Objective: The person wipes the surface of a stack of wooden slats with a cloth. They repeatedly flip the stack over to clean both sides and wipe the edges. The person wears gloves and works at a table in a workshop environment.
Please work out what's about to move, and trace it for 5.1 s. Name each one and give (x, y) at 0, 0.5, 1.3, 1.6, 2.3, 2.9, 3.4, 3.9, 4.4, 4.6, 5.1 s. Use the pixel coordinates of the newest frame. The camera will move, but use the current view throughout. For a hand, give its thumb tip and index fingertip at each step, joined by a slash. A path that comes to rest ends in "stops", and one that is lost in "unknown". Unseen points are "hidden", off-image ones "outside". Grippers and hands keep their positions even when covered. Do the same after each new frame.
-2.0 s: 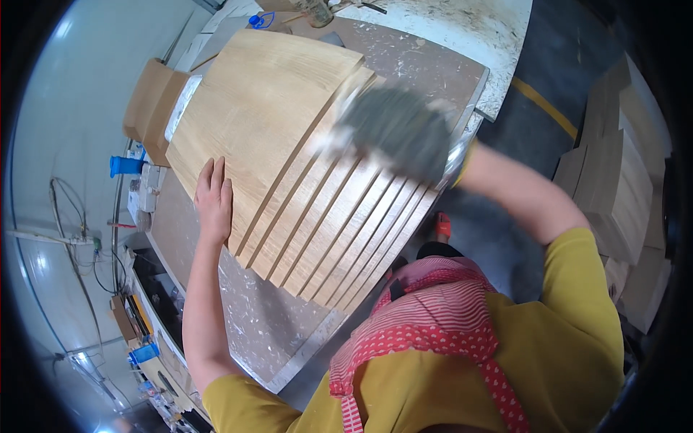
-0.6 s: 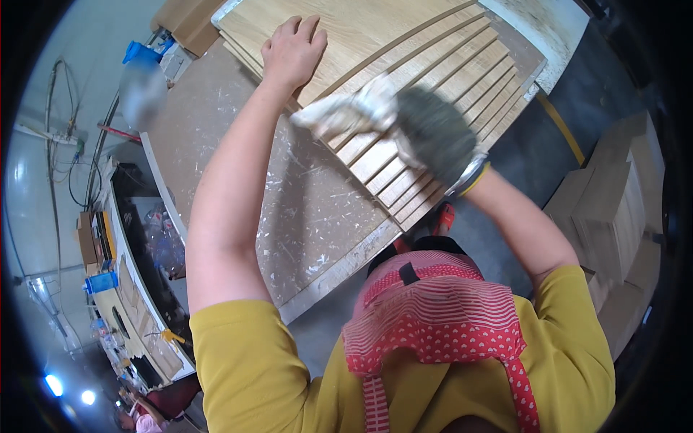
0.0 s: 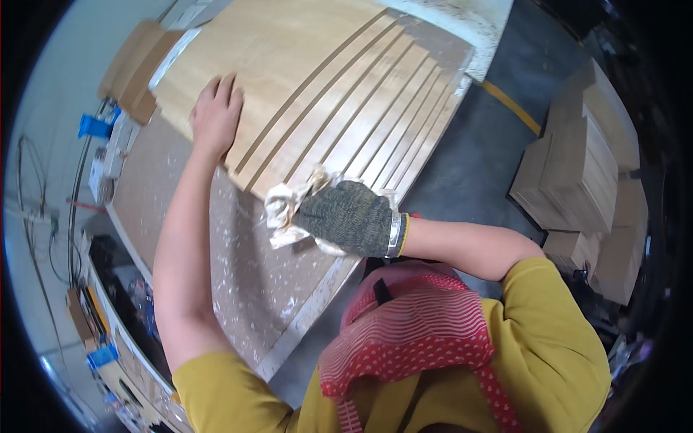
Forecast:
stained white cloth: (301, 211) (359, 123) (433, 62) (377, 97) (303, 239) (330, 295) (349, 235) (373, 205) (451, 93) (401, 133) (365, 179)
left hand: (239, 89)/(232, 72) (229, 99)/(223, 80) (228, 97)/(223, 81) (235, 90)/(228, 73) (241, 85)/(232, 69) (240, 82)/(231, 67) (239, 82)/(230, 67) (234, 88)/(226, 72) (230, 92)/(225, 76) (235, 89)/(228, 73) (238, 83)/(228, 67)
right hand: (329, 227)/(304, 209) (375, 143)/(352, 129) (438, 46)/(429, 33) (381, 137)/(367, 124) (337, 252)/(322, 233) (326, 303)/(324, 289) (367, 247)/(351, 228) (384, 223)/(368, 200) (454, 92)/(451, 75) (398, 168)/(385, 144) (364, 216)/(354, 196)

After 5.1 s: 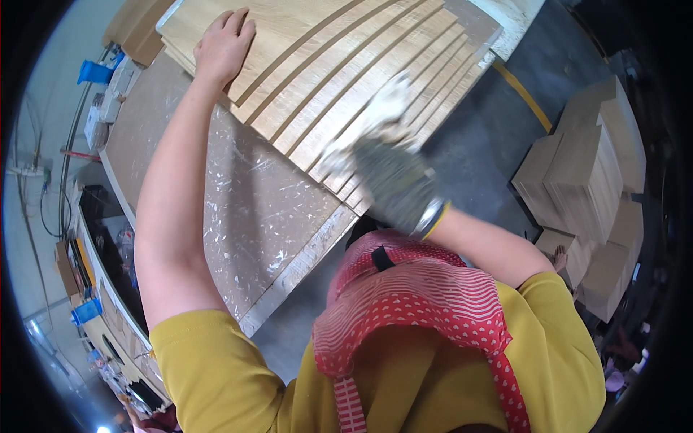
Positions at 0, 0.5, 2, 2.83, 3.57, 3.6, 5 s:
stained white cloth: (374, 130) (372, 167) (460, 83) (406, 158) (448, 93) (457, 86) (372, 148)
left hand: (249, 23)/(240, 9) (242, 26)/(237, 12) (234, 32)/(231, 17) (241, 23)/(235, 9) (227, 32)/(226, 16) (228, 32)/(226, 17) (234, 30)/(229, 17)
right hand: (369, 169)/(360, 146) (374, 201)/(361, 173) (454, 106)/(444, 90) (412, 173)/(406, 160) (435, 101)/(435, 90) (449, 87)/(448, 76) (365, 176)/(357, 162)

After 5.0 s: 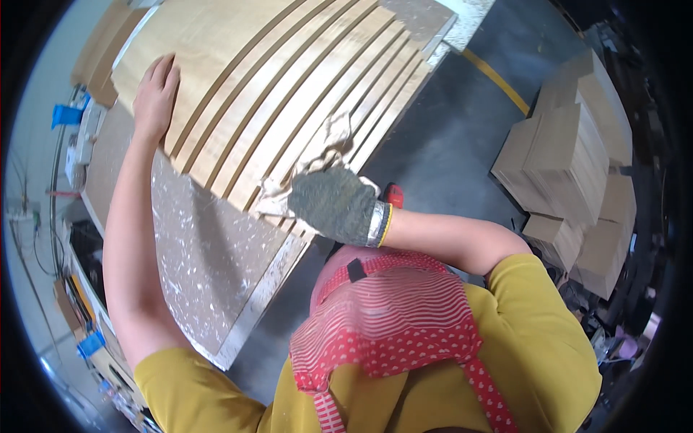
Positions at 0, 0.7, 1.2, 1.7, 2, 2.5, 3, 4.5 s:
stained white cloth: (314, 173) (417, 68) (390, 107) (329, 215) (272, 219) (273, 214) (318, 209) (296, 137)
left hand: (173, 69)/(169, 54) (169, 75)/(166, 58) (178, 67)/(173, 51) (184, 61)/(177, 49) (185, 59)/(178, 45) (186, 61)/(178, 47) (184, 61)/(177, 50) (178, 73)/(173, 57)
right hand: (309, 203)/(300, 190) (408, 61)/(406, 44) (380, 94)/(380, 79) (319, 187)/(310, 186) (283, 242)/(272, 230) (294, 236)/(274, 220) (325, 188)/(310, 173) (297, 159)/(281, 142)

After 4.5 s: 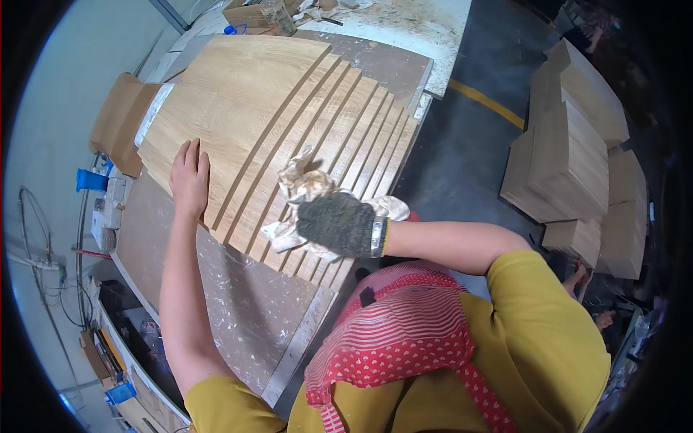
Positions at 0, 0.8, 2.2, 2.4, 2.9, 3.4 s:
stained white cloth: (312, 206) (420, 82) (422, 58) (361, 120) (403, 60) hidden
left hand: (202, 155)/(194, 140) (197, 162)/(191, 145) (197, 162)/(191, 144) (196, 164)/(190, 147) (174, 189)/(159, 198) (182, 177)/(174, 194)
right hand: (316, 224)/(300, 212) (405, 76)/(400, 66) (423, 50)/(412, 35) (389, 123)/(374, 112) (372, 40)/(363, 33) (269, 51)/(266, 56)

